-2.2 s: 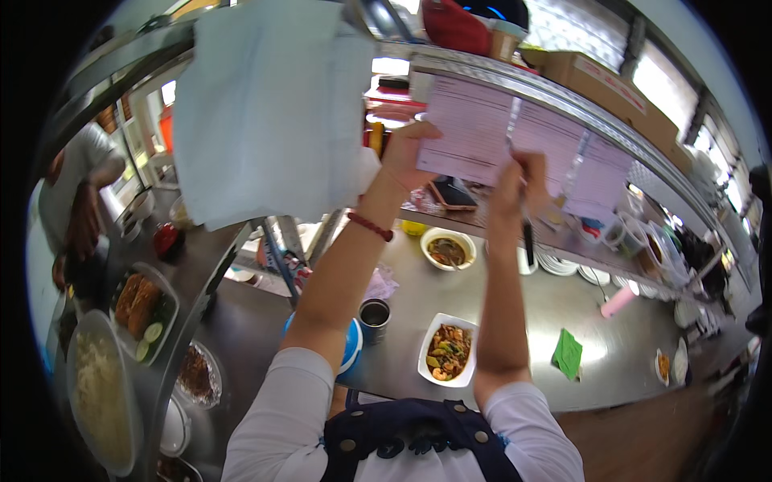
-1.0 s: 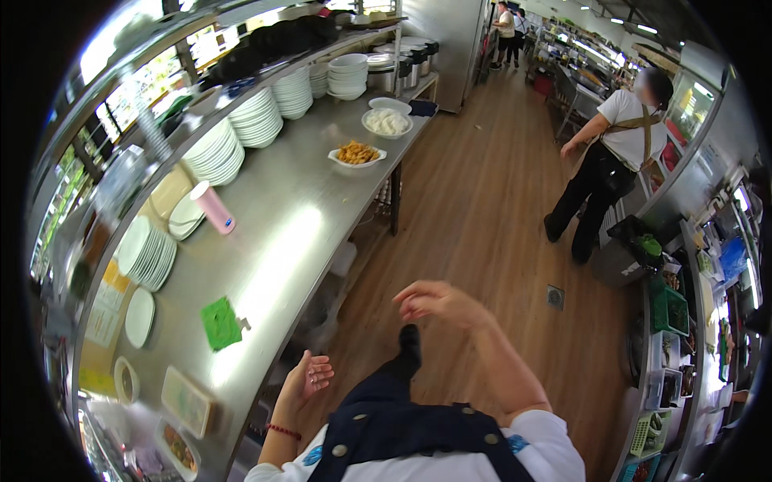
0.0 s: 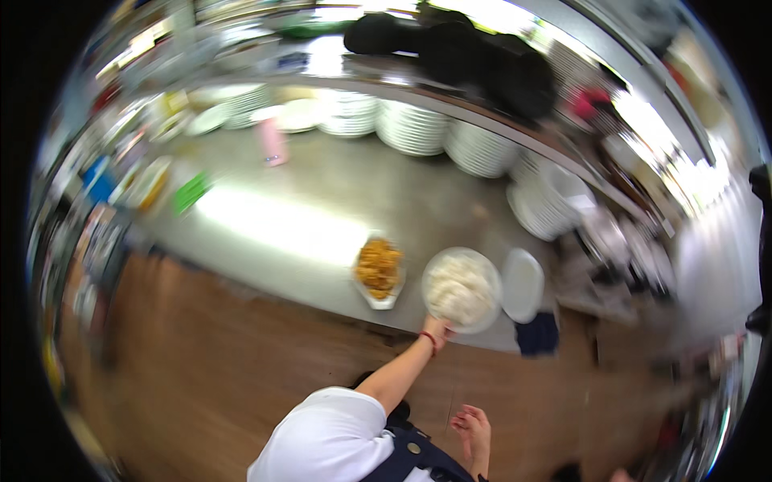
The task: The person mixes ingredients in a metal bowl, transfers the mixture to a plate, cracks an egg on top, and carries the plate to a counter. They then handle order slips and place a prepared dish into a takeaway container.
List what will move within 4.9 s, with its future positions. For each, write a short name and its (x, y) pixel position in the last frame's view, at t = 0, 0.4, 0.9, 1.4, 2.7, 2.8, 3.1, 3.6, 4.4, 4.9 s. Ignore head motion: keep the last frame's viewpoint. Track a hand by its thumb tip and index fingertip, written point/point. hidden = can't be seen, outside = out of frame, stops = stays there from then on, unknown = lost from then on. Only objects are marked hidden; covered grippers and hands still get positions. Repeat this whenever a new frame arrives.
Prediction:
plate of white rice: (462, 289) (408, 364) (87, 348) hidden hidden hidden hidden hidden hidden hidden
left hand: (451, 323)/(447, 303) (401, 387)/(411, 364) (116, 381)/(116, 363) unknown
right hand: (469, 412)/(468, 404) (449, 326)/(438, 319) (117, 307)/(113, 318) (98, 273)/(98, 280) (161, 475)/(168, 472) outside outside outside outside (672, 461)/(671, 460)

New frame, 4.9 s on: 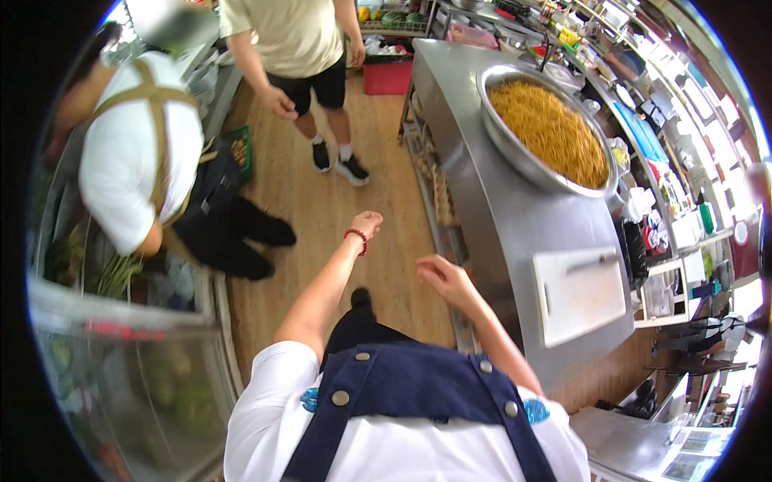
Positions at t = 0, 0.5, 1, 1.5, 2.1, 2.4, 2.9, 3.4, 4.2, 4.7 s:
scorched wooden plate holder: hidden hidden (417, 143) (376, 62) (436, 25) (468, 54) (465, 69) (469, 84) hidden hidden
left hand: (381, 218)/(381, 220) (419, 149)/(412, 153) (415, 148)/(412, 150) (354, 64)/(349, 68) (398, 26)/(400, 33) (401, 19)/(403, 23) (457, 35)/(458, 39) (445, 7)/(448, 11) outside outside
right hand: (429, 273)/(425, 266) (425, 188)/(420, 190) (419, 193)/(415, 196) (433, 67)/(426, 72) (442, 29)/(443, 30) (465, 55)/(468, 59) (453, 64)/(464, 74) (449, 77)/(467, 90) (541, 38)/(545, 39) (551, 45)/(556, 48)

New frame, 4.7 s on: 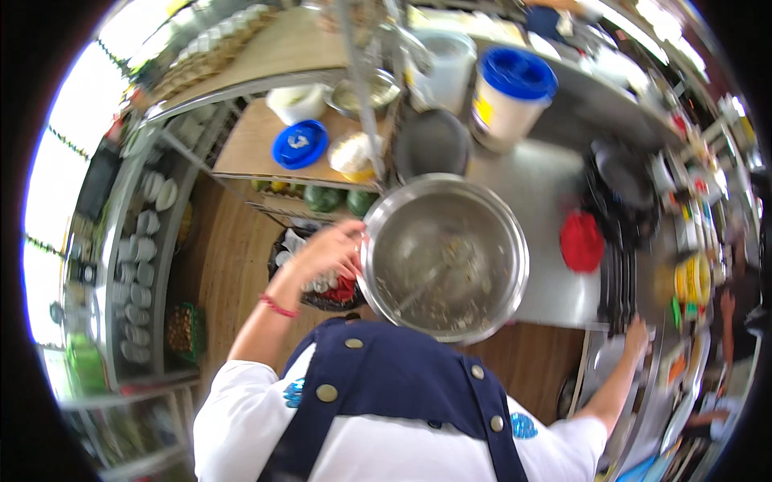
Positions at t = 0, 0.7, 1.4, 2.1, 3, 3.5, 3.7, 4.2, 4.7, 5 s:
metal serving spoon: (437, 270) (448, 269) (467, 273) (545, 325) (539, 314) (375, 216) (445, 225) (497, 247) (501, 259) (500, 275)
clear plastic meat container: hidden outside (339, 23) (331, 101) (268, 23) stops
metal bowl of chopped onions: (362, 93) (362, 93) (362, 93) hidden (352, 108) (280, 212) (362, 231) (385, 229) (293, 182) (346, 107)
left hand: (356, 232)/(357, 225) outside unknown
right hand: (632, 319)/(639, 320) (416, 275)/(425, 286) (471, 305)/(472, 291) (495, 352)/(502, 347) (471, 358)/(459, 351) (422, 276)/(435, 270) (456, 259)/(476, 265) (526, 304)/(535, 309) (517, 313)/(519, 310) (499, 331)/(499, 341)

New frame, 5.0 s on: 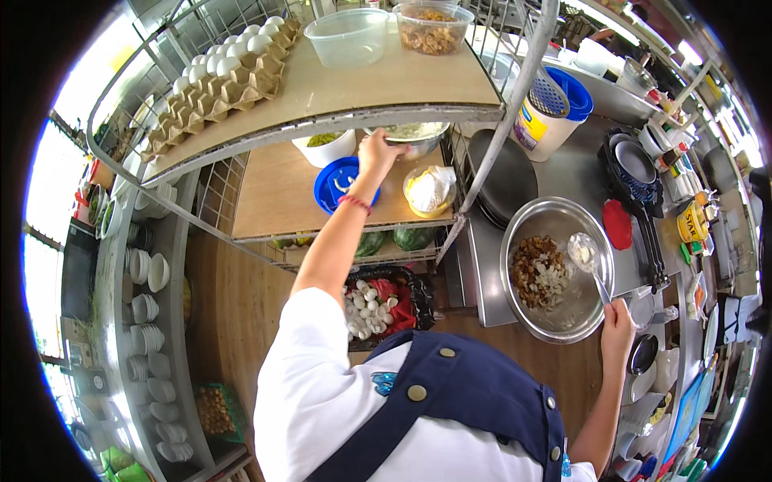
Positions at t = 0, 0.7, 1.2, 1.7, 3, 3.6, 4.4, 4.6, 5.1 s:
large metal mixing bowl: (556, 269) (556, 269) (556, 269) (556, 269) (560, 274) (574, 259) (576, 259) (576, 258) (596, 244)
metal serving spoon: (590, 264) (586, 266) (610, 237) (579, 253) (605, 267) (613, 252) (633, 177) (606, 243) (622, 243)
metal bowl of chopped onions: (407, 136) (399, 121) stops
white tub of chopped green chilies: (324, 146) (279, 158) (591, 238) (596, 239) (290, 165) (305, 164) stops
blue mayonnaise tub lid: (572, 94) (572, 94) (572, 94) (572, 94) (572, 94) (551, 86) (568, 84) (572, 77) (580, 64)
left hand: (409, 149)/(388, 140) (267, 185)/(252, 188) (530, 265)/(542, 252) (559, 259)/(568, 245) (293, 185)/(272, 180) (570, 120)/(556, 96) (580, 73)/(570, 73) (568, 64)/(568, 65) (578, 56)/(577, 53)
right hand: (611, 304)/(611, 312) (605, 314)/(606, 316) (636, 269)/(639, 272) (598, 269)/(595, 272) (611, 301)/(610, 307) (614, 294)/(614, 291) (642, 221)/(640, 230) (619, 271)/(616, 278) (623, 279)/(621, 282)

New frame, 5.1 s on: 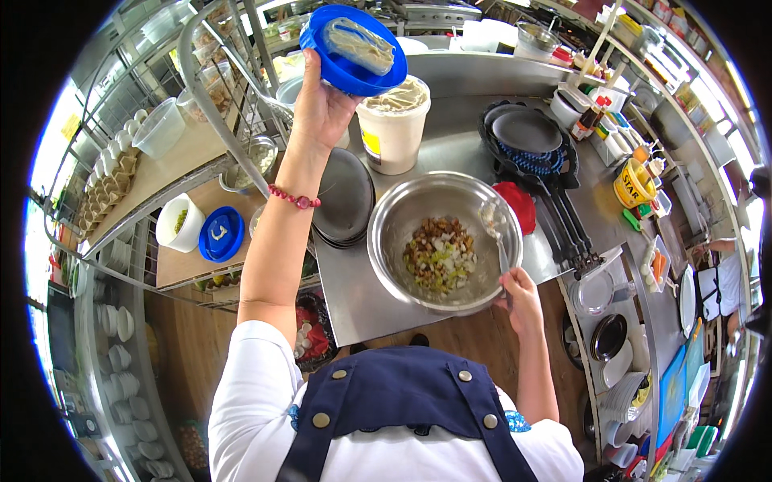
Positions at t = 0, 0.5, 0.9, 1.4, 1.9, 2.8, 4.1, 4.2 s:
large metal mixing bowl: (444, 242) (430, 203) (430, 203) (430, 203) (430, 203) (430, 203) (445, 230) (445, 231)
metal serving spoon: (496, 231) (452, 112) (406, 101) (453, 135) (421, 92) (439, 188) (466, 237) (457, 253)
blue mayonnaise tub lid: (353, 51) (329, 54) (323, 58) (339, 59) (326, 55) (367, 52) (389, 96) (389, 96)
left hand: (306, 52)/(337, 43) (287, 59)/(316, 50) (279, 68)/(313, 58) (301, 54)/(324, 47) (288, 60)/(314, 52) (381, 49)/(369, 50) (398, 228)/(391, 194) (399, 227)/(395, 192)
right hand: (505, 275)/(504, 279) (491, 149)/(492, 151) (424, 102)/(427, 106) (497, 169)/(494, 167) (461, 102)/(465, 111) (491, 208)/(487, 203) (483, 235)/(483, 235) (482, 254)/(482, 256)

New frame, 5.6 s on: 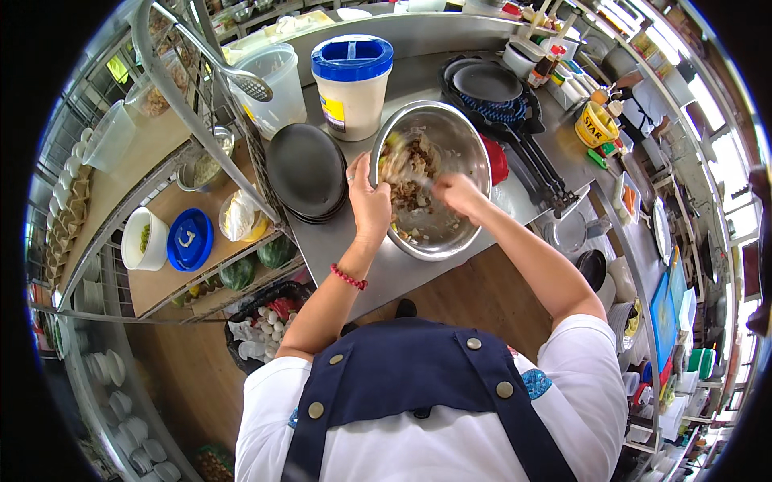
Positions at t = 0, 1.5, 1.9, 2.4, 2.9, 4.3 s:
metal serving spoon: (413, 175) (437, 216) (442, 155) (429, 194) (420, 184) (442, 140)
right hand: (444, 199)/(441, 199) (463, 209)/(459, 205) (476, 178)/(468, 165) (467, 203)/(460, 198) (445, 212)/(445, 211) (483, 186)/(479, 174)

